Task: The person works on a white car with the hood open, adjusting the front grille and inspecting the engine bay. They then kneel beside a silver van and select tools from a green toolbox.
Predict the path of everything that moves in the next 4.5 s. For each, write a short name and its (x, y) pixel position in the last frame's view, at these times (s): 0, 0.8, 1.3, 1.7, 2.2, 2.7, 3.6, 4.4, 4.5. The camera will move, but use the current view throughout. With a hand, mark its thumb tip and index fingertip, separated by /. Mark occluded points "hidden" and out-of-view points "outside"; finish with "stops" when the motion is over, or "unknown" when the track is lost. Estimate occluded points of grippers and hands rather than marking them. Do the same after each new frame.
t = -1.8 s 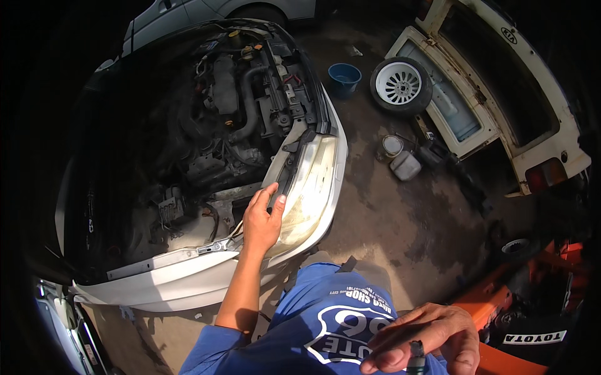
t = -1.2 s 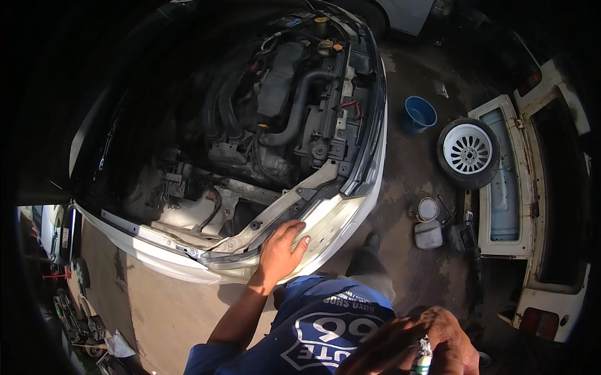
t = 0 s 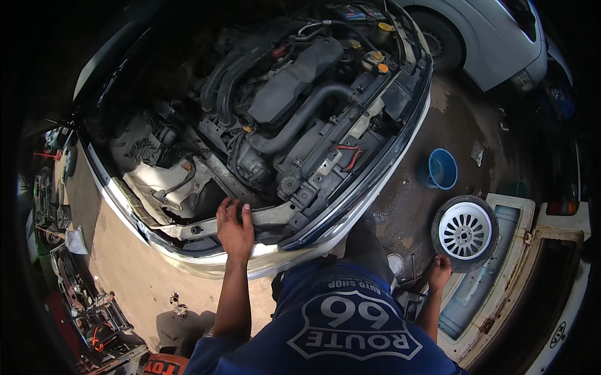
white cigarette: hidden (416, 78) (416, 83) (416, 87) (409, 88) (408, 79) (400, 84) stops
left hand: (247, 206)/(238, 202) (227, 234)/(214, 236) (206, 262)/(193, 262) (208, 255)/(194, 260) (208, 256)/(199, 256) (213, 250)/(201, 248) (224, 243)/(211, 241) stops
right hand: (437, 259)/(437, 258) (413, 90)/(412, 83) (418, 97)/(414, 87) (418, 97)/(416, 89) (415, 91)/(413, 85) (411, 86)/(409, 82) (399, 94)/(398, 89) (395, 99)/(394, 93) (394, 98)/(394, 92)

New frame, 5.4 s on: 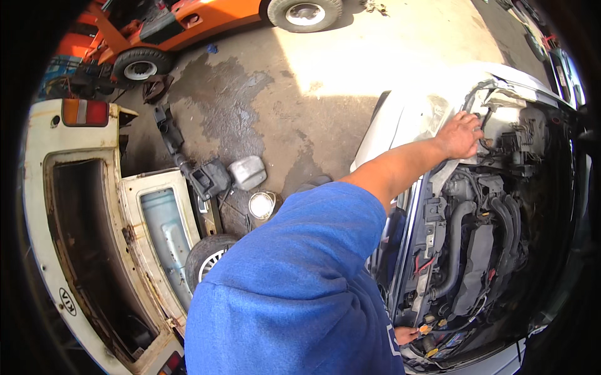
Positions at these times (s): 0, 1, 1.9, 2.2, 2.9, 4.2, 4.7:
left hand: (476, 150)/(479, 136) (270, 241)/(266, 242) (309, 181)/(307, 176) (254, 154)/(251, 153) (287, 141)/(286, 139) (339, 174)/(339, 166) (328, 165)/(329, 158)
right hand: (421, 329)/(419, 332) (439, 266)/(451, 255) unknown

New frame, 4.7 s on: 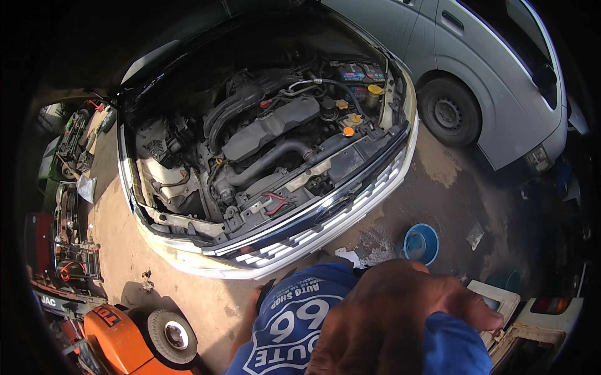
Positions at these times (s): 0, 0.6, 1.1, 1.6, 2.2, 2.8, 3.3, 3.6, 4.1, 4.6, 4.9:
white cigarette: hidden outside outside (238, 294) outside outside hidden hidden hidden outside outside
left hand: (271, 293)/(267, 293) (275, 345)/(276, 345) (289, 346)/(293, 347) (286, 327)/(290, 327) (316, 351)/(317, 351) (336, 342)/(339, 340) (296, 352)/(298, 350) (296, 345)/(302, 344) (300, 348)/(304, 345) (284, 317)/(287, 311) (258, 327)/(262, 321)

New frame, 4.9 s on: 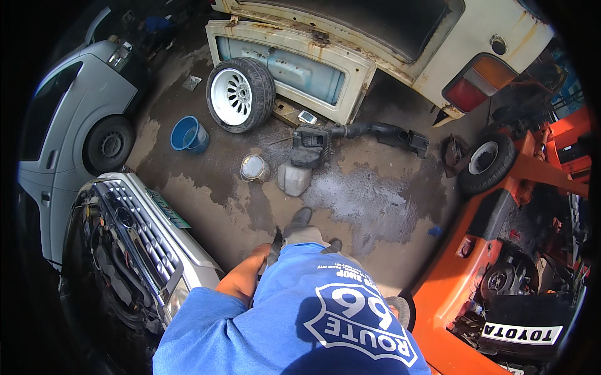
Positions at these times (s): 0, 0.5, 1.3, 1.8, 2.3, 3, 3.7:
white cigarette: (382, 245) (380, 237) hidden hidden (391, 186) (358, 212) hidden
left hand: (275, 250)/(273, 247) (296, 240)/(294, 239) (233, 249)/(233, 250) (307, 231)/(303, 231) (280, 278)/(280, 284) (259, 272)/(259, 274) (269, 263)/(268, 265)
right hand: (384, 307)/(382, 304) (378, 248)/(377, 235) outside (520, 317)/(496, 334) (408, 200)/(394, 191) (372, 224)/(372, 225) (379, 258)/(379, 260)

